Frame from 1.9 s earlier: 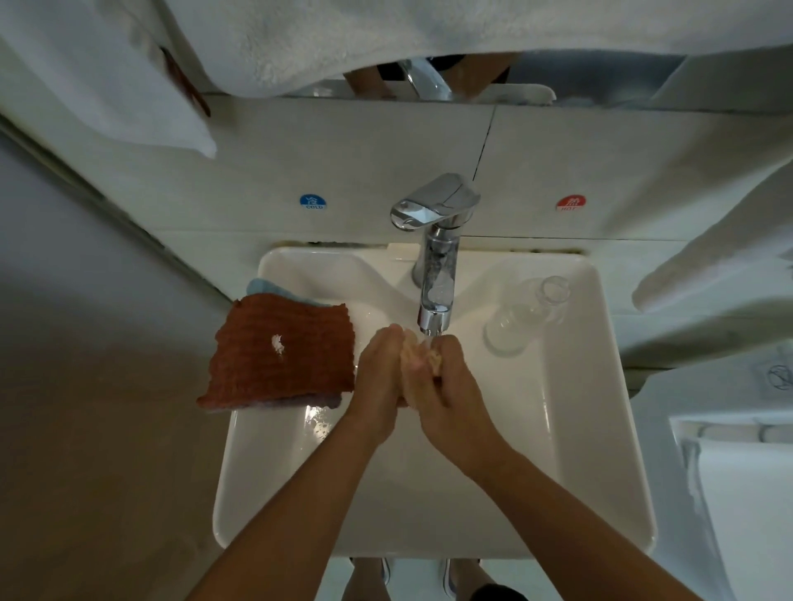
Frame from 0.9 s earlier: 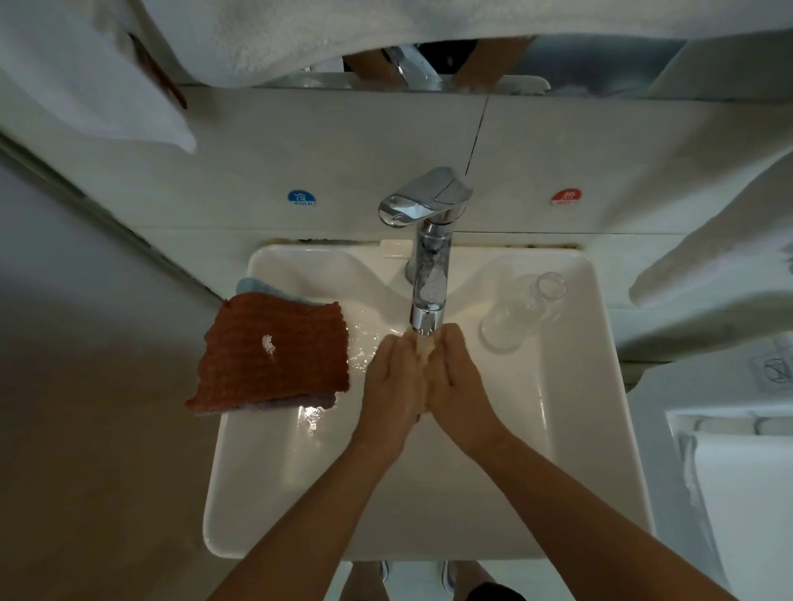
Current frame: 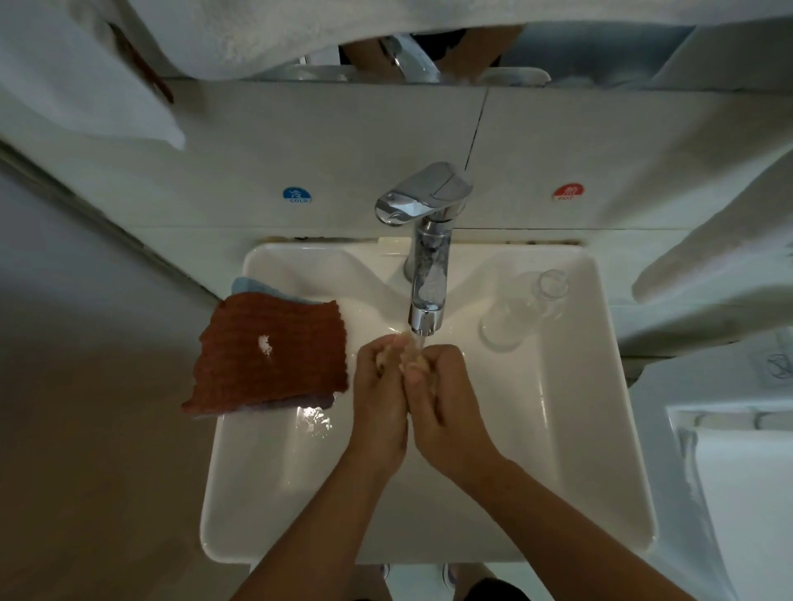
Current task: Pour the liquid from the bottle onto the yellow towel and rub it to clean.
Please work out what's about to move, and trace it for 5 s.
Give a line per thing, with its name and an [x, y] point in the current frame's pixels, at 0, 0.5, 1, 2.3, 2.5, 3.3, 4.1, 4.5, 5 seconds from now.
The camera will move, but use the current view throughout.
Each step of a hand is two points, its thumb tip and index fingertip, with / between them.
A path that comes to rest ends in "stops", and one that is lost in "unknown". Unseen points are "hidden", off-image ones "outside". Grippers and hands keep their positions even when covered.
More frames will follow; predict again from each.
yellow towel: [411, 362] [419, 344] hidden [421, 355] [429, 354] [418, 365] [416, 365] [415, 363] [416, 375]
left hand: [413, 340]/[409, 340] [414, 335]/[420, 356] [414, 332]/[429, 341] [412, 338]/[428, 351] [421, 341]/[435, 358] [395, 360]/[399, 365] [406, 364]/[397, 366] [417, 375]/[393, 351] [408, 342]/[412, 353]
right hand: [412, 364]/[412, 371] [426, 327]/[428, 344] [433, 325]/[432, 345] [431, 328]/[425, 348] [439, 323]/[438, 343] [437, 366]/[433, 354] [450, 341]/[439, 338] [434, 357]/[447, 325] [408, 373]/[422, 364]

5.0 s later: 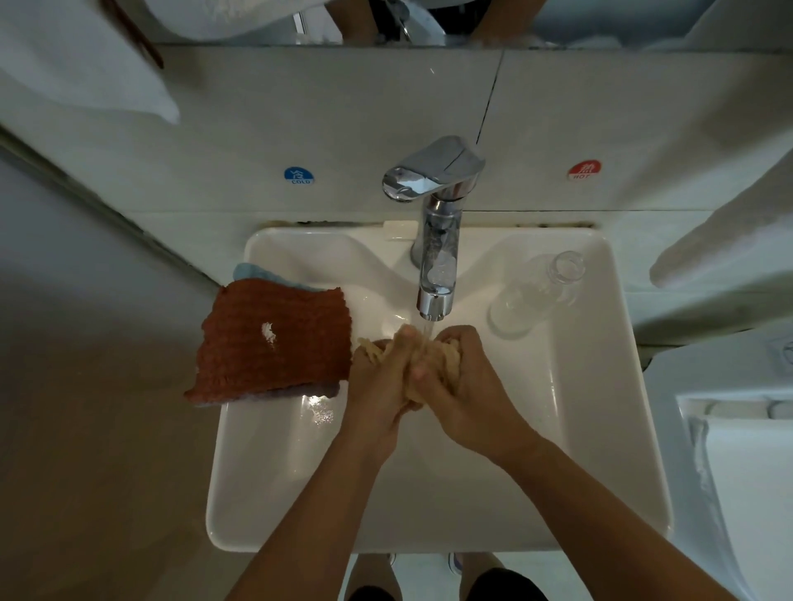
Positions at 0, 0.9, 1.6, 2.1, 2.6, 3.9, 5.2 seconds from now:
yellow towel: [424, 362] [426, 354] [423, 342] [431, 363] [421, 368] hidden hidden
left hand: [415, 329]/[419, 340] [415, 324]/[424, 340] [403, 310]/[411, 322] [441, 376]/[417, 335] [392, 347]/[415, 355] [420, 326]/[432, 339] [414, 316]/[429, 334]
right hand: [416, 360]/[430, 350] [423, 324]/[428, 336] [421, 328]/[416, 342] [431, 370]/[429, 342] [450, 347]/[442, 333] [424, 320]/[422, 334] [418, 325]/[420, 339]

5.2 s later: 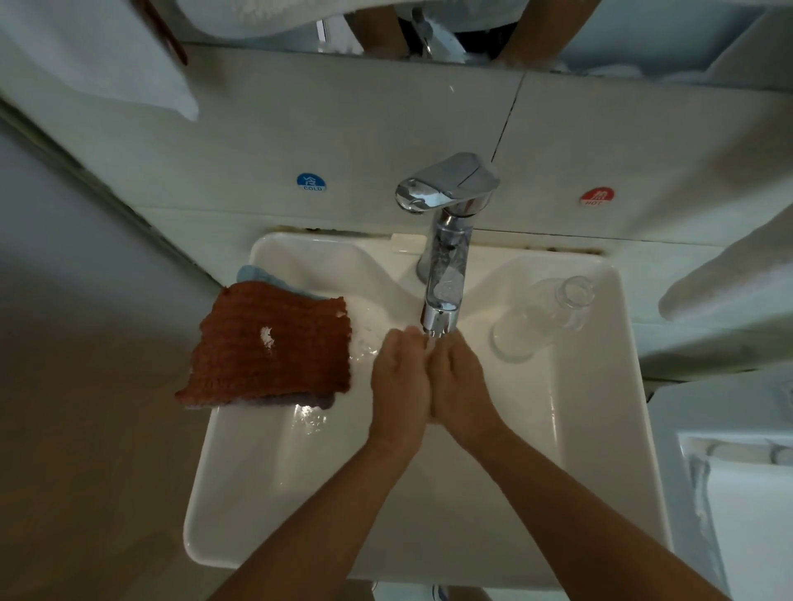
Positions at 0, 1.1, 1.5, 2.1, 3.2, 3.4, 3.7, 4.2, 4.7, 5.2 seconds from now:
yellow towel: hidden hidden hidden [456, 373] [413, 373] [416, 388] [434, 382] hidden hidden hidden
left hand: [416, 331]/[430, 350] [421, 336]/[428, 348] [405, 337]/[418, 350] [445, 400]/[439, 368] [402, 372]/[413, 402] [412, 381]/[427, 407] [422, 352]/[426, 366] [425, 343]/[429, 360] [418, 331]/[422, 347] [408, 374]/[414, 390]
right hand: [420, 340]/[420, 355] [432, 336]/[427, 356] [428, 340]/[426, 364] [441, 409]/[450, 356] [436, 381]/[435, 356] [432, 363]/[445, 378] [447, 341]/[450, 346] [413, 333]/[414, 356] [420, 338]/[416, 362] [417, 373]/[428, 394]

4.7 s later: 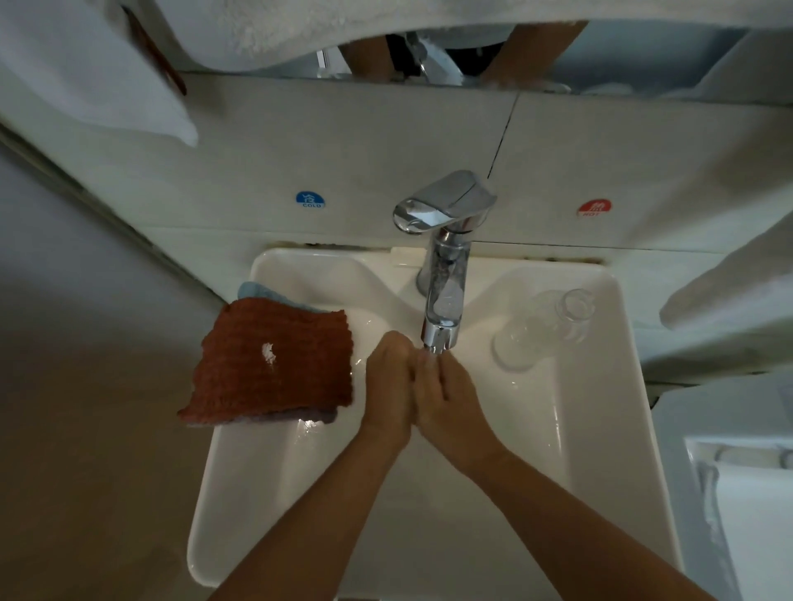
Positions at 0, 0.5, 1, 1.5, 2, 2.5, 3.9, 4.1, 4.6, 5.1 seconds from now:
yellow towel: hidden hidden [472, 417] [491, 425] [502, 375] [455, 431] hidden hidden [445, 392] [445, 394]
left hand: [419, 344]/[424, 360] [411, 387]/[416, 403] [441, 455]/[424, 399] [440, 429]/[368, 300] [435, 362]/[430, 203] [399, 396]/[417, 378] [417, 368]/[446, 402] [412, 362]/[444, 397] [429, 349]/[424, 363] [435, 354]/[434, 358]
right hand: [421, 352]/[418, 376] [418, 388]/[430, 409] [521, 444]/[515, 395] [553, 430]/[560, 400] [554, 378]/[554, 342] [500, 434]/[470, 376] [436, 379]/[434, 401] [435, 368]/[433, 396] [469, 369]/[443, 374] [449, 354]/[437, 371]

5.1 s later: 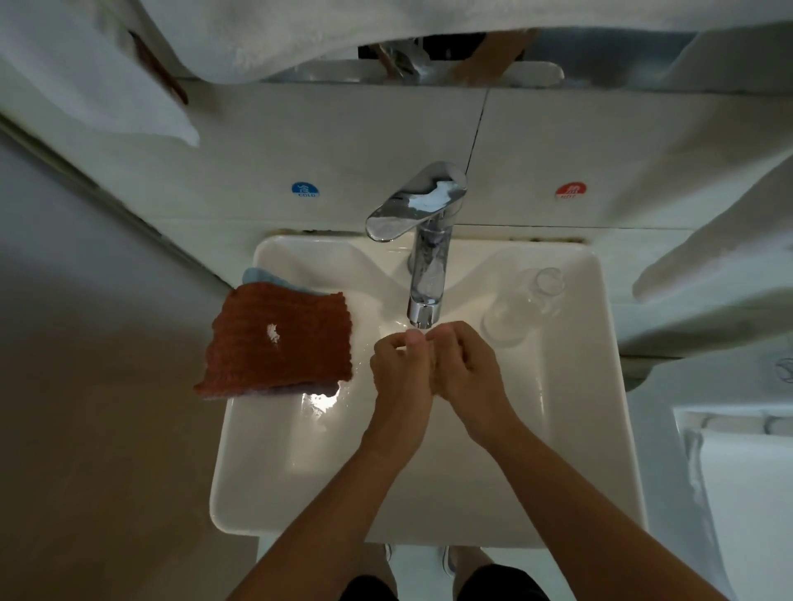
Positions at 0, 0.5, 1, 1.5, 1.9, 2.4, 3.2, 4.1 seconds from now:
yellow towel: [432, 366] [432, 362] [431, 358] [430, 355] hidden hidden [425, 385] [456, 394]
left hand: [421, 330]/[423, 334] [422, 359]/[434, 377] [415, 329]/[438, 354] [434, 345]/[423, 334] [418, 331]/[437, 352] [422, 327]/[438, 346] [410, 333]/[423, 361] [400, 368]/[387, 323]
right hand: [436, 330]/[426, 346] [443, 342]/[430, 370] [435, 329]/[427, 370] [442, 328]/[400, 368] [432, 341]/[430, 363] [433, 327]/[426, 368] [424, 333]/[420, 369] [550, 344]/[532, 374]

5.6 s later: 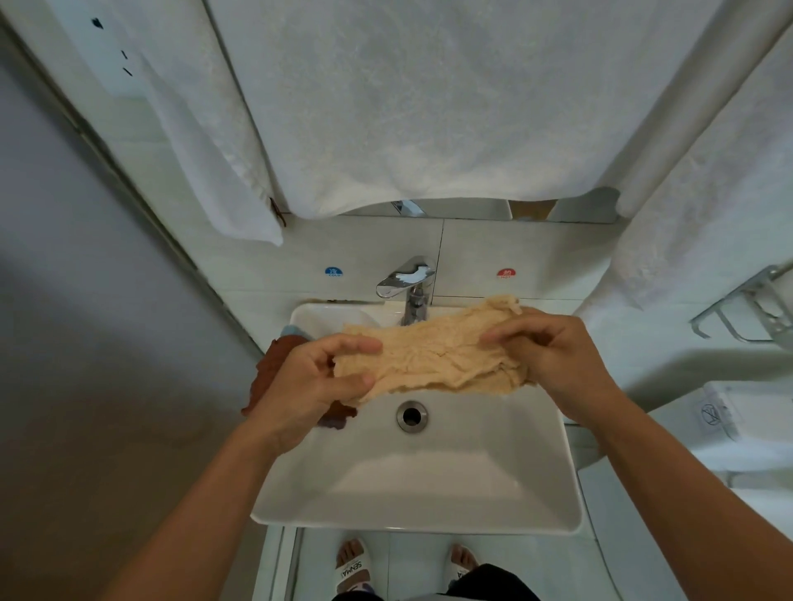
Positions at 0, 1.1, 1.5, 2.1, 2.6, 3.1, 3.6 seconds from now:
yellow towel: [434, 354] [484, 415] [564, 412] [551, 382] [540, 376] [531, 373] [531, 373]
left hand: [380, 377]/[377, 344] [432, 424]/[433, 374] [510, 421]/[517, 386] [514, 394]/[502, 375] [537, 391]/[530, 358] [516, 401]/[511, 375] [364, 409]/[368, 390]
right hand: [502, 336]/[487, 334] [550, 417]/[549, 376] [630, 416]/[617, 381] [589, 400]/[585, 361] [557, 403]/[553, 372] [565, 389]/[562, 365] [467, 414]/[466, 415]

